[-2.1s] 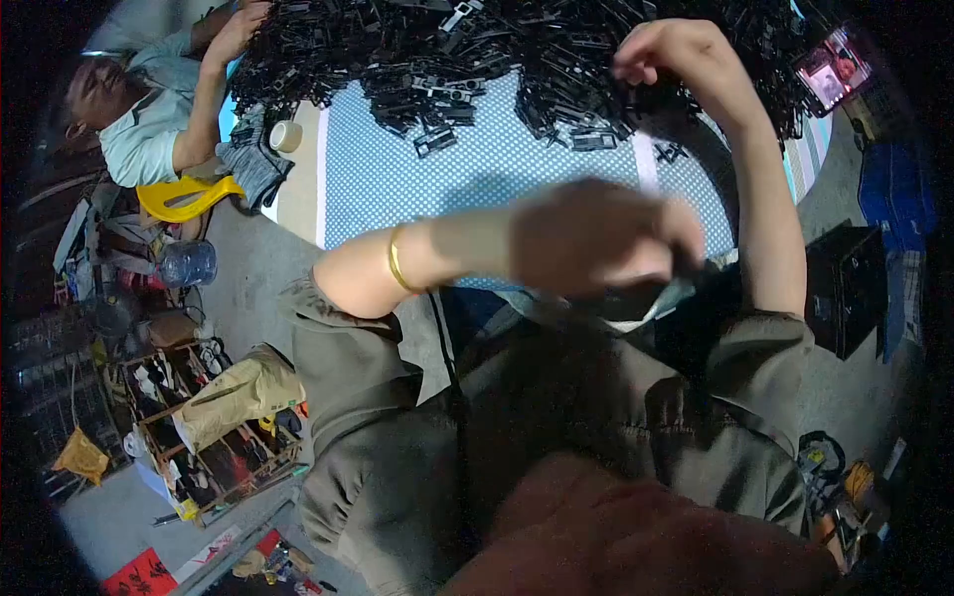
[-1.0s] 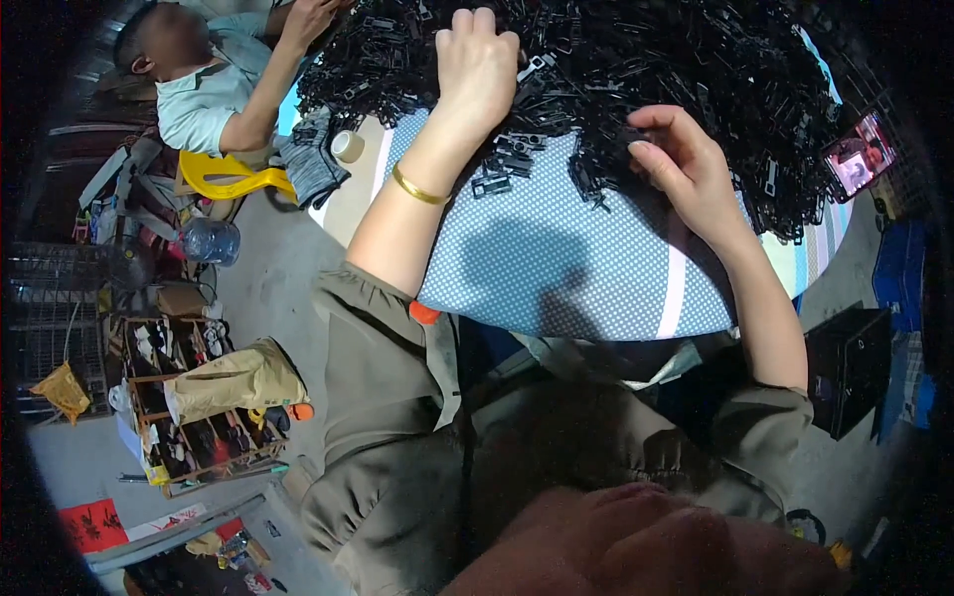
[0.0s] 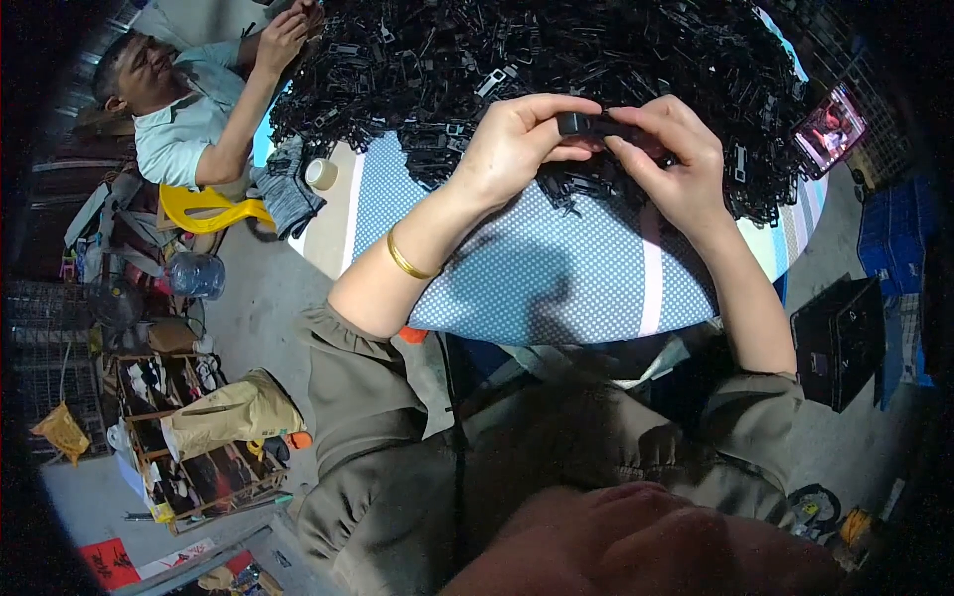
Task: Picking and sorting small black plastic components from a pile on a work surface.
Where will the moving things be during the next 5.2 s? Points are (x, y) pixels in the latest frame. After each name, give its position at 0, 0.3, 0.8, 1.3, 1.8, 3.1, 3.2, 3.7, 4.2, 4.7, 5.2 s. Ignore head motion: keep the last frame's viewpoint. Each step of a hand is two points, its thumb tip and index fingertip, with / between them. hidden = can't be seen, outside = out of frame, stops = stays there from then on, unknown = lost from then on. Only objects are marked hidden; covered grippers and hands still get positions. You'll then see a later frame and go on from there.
black plastic clip: (581, 125) (585, 133) (580, 130) (600, 137) (615, 209) (581, 121) (582, 120) (664, 356) hidden hidden hidden
left hand: (566, 119)/(591, 104) (575, 129)/(597, 110) (574, 135)/(586, 102) (600, 142)/(598, 102) (625, 222)/(646, 198) (577, 122)/(577, 88) (577, 122)/(577, 86) (629, 385)/(650, 381) (538, 47)/(531, 44) (550, 33)/(519, 28) (561, 120)/(558, 112)
right hand: (617, 143)/(616, 112) (618, 147)/(614, 114) (611, 155)/(602, 121) (621, 143)/(605, 110) (453, 99)/(434, 86) (604, 132)/(592, 109) (606, 132)/(594, 110) (600, 190)/(615, 172) (616, 189)/(621, 165) (592, 185)/(582, 157) (606, 125)/(598, 98)

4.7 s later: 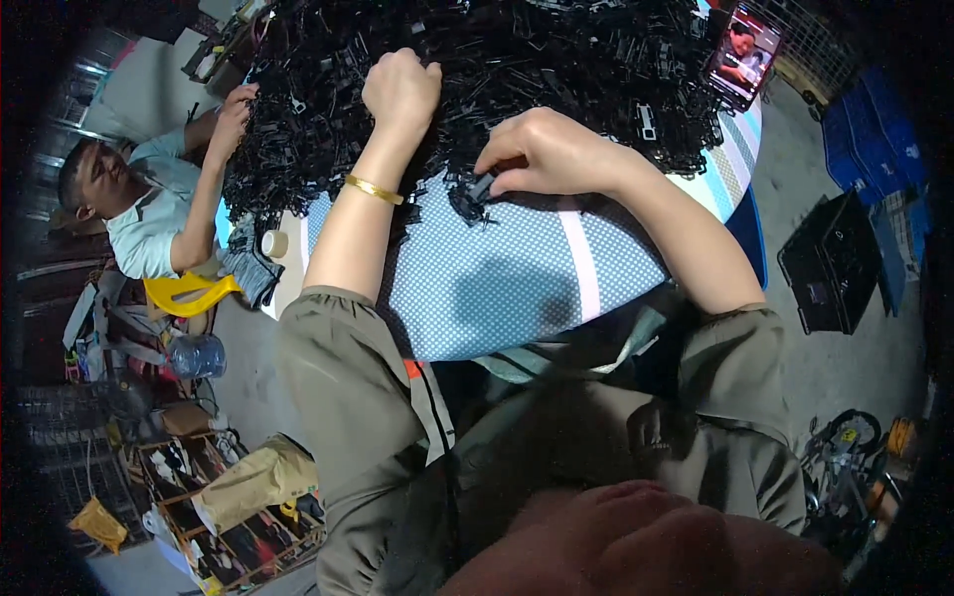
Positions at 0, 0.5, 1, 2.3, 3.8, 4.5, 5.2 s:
black plastic clip: hidden (461, 133) (467, 146) (552, 257) (467, 148) hidden hidden
left hand: (436, 60)/(408, 64) (453, 142)/(453, 134) (450, 148)/(461, 125) (548, 261)/(564, 253) (488, 178)/(484, 119) (542, 257)/(556, 239) (417, 77)/(408, 62)
right hand: (500, 192)/(484, 168) (490, 134)/(473, 112) (490, 143)/(475, 123) (350, 160)/(343, 152) (513, 91)/(494, 127) (503, 224)/(511, 201) (492, 155)/(475, 128)

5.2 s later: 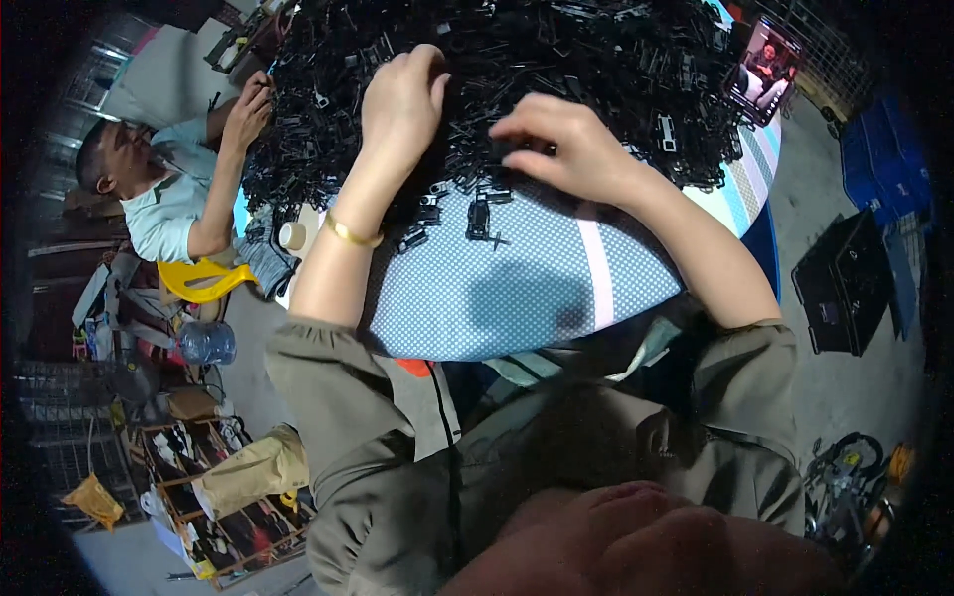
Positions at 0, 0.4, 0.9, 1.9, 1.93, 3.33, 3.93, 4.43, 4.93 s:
left hand: (442, 77)/(434, 61) (479, 135)/(472, 110) (479, 143)/(471, 108) (488, 150)/(494, 122) (489, 151)/(495, 123) (439, 123)/(473, 111) (461, 129)/(466, 97) (585, 368)/(606, 359) (516, 183)/(511, 165)
right hand: (514, 158)/(498, 131) (518, 134)/(512, 108) (517, 140)/(508, 122) (523, 144)/(510, 130) (522, 145)/(509, 131) (487, 124)/(461, 79) (503, 126)/(485, 108) (493, 206)/(477, 193) (502, 135)/(500, 124)

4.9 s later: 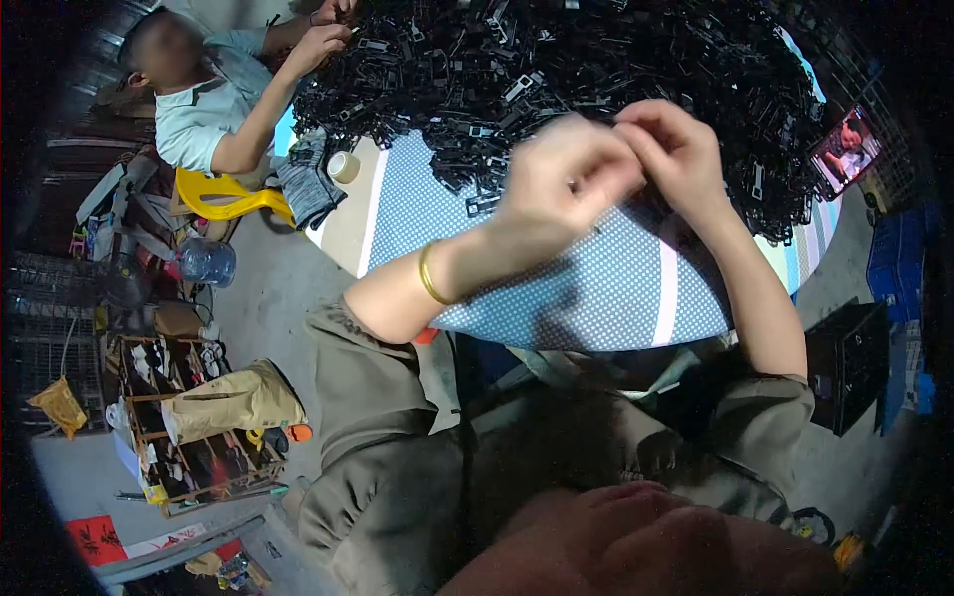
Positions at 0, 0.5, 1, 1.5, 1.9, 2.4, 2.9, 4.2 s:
black plastic clip: hidden hidden hidden (590, 101) (596, 106) (600, 121) (598, 113) (601, 108)
left hand: (627, 183)/(629, 164) (565, 79)/(562, 60) (523, 37)/(513, 31) (591, 108)/(593, 83) (585, 109)/(591, 83) (593, 122)/(598, 93) (589, 111)/(590, 89) (566, 98)/(586, 89)
right hand: (619, 130)/(617, 118) (625, 126)/(630, 122) (610, 129)/(617, 116) (632, 105)/(626, 109) (632, 111)/(633, 112) (621, 122)/(633, 124) (630, 92)/(631, 86) (623, 101)/(625, 89)

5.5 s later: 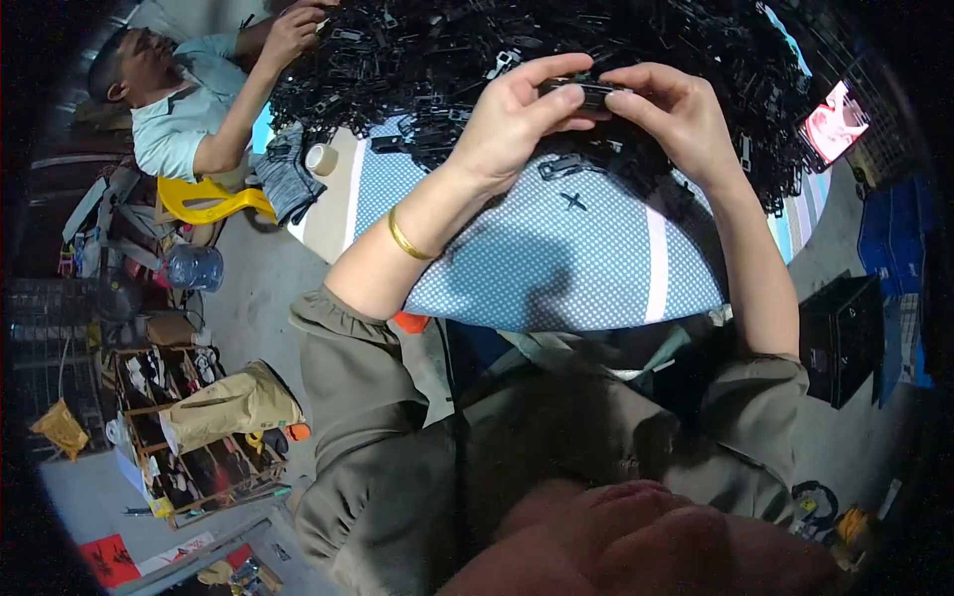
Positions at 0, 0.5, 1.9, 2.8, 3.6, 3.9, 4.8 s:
left hand: (578, 91)/(585, 62) (638, 361)/(655, 346) (556, 77)/(575, 73) (573, 88)/(605, 95) (581, 137)/(609, 135) (566, 87)/(584, 78) (575, 93)/(572, 67)
right hand: (611, 100)/(603, 82) (604, 179)/(605, 161) (611, 106)/(614, 87) (511, 105)/(511, 87) (401, 116)/(376, 98) (570, 54)/(559, 18) (599, 110)/(590, 80)

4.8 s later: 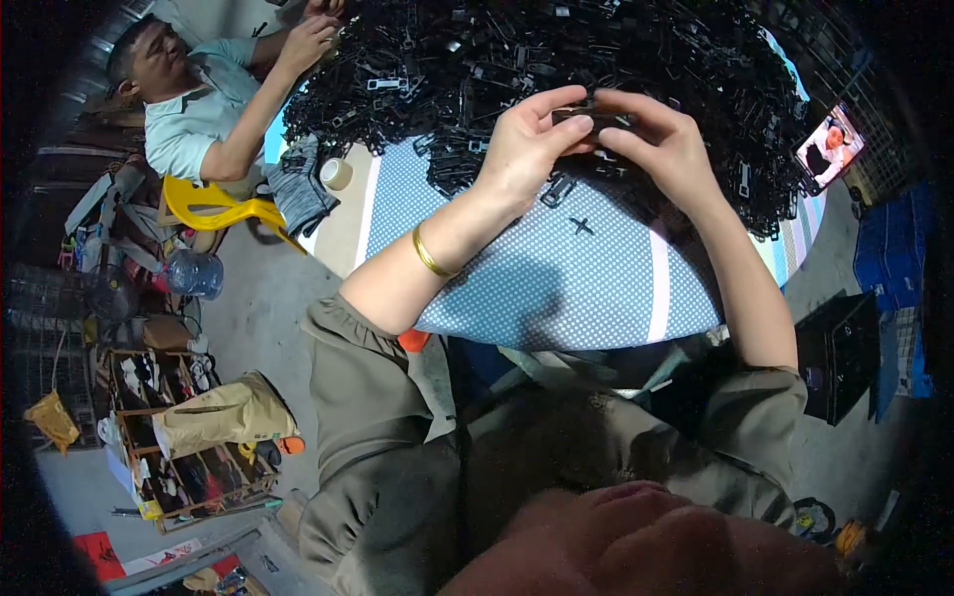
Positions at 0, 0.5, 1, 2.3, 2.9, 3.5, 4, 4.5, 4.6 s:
black plastic clip: (592, 122) (670, 214) hidden hidden hidden hidden hidden hidden hidden
black plastic clip: hidden hidden hidden (596, 117) (594, 139) (615, 140) (633, 203) stops
left hand: (584, 119)/(580, 93) (645, 228)/(660, 194) (660, 309)/(688, 293) (593, 132)/(592, 100) (606, 145)/(609, 115) (603, 139)/(608, 113) (633, 206)/(647, 195) (632, 216)/(643, 206) (634, 216)/(646, 205)
right hand: (605, 136)/(597, 107) (650, 111)/(630, 111) (602, 168)/(600, 140) (631, 108)/(613, 106) (615, 126)/(610, 115) (640, 104)/(629, 112) (564, 22)/(570, 5) (514, 68)/(507, 39) (512, 87)/(499, 60)

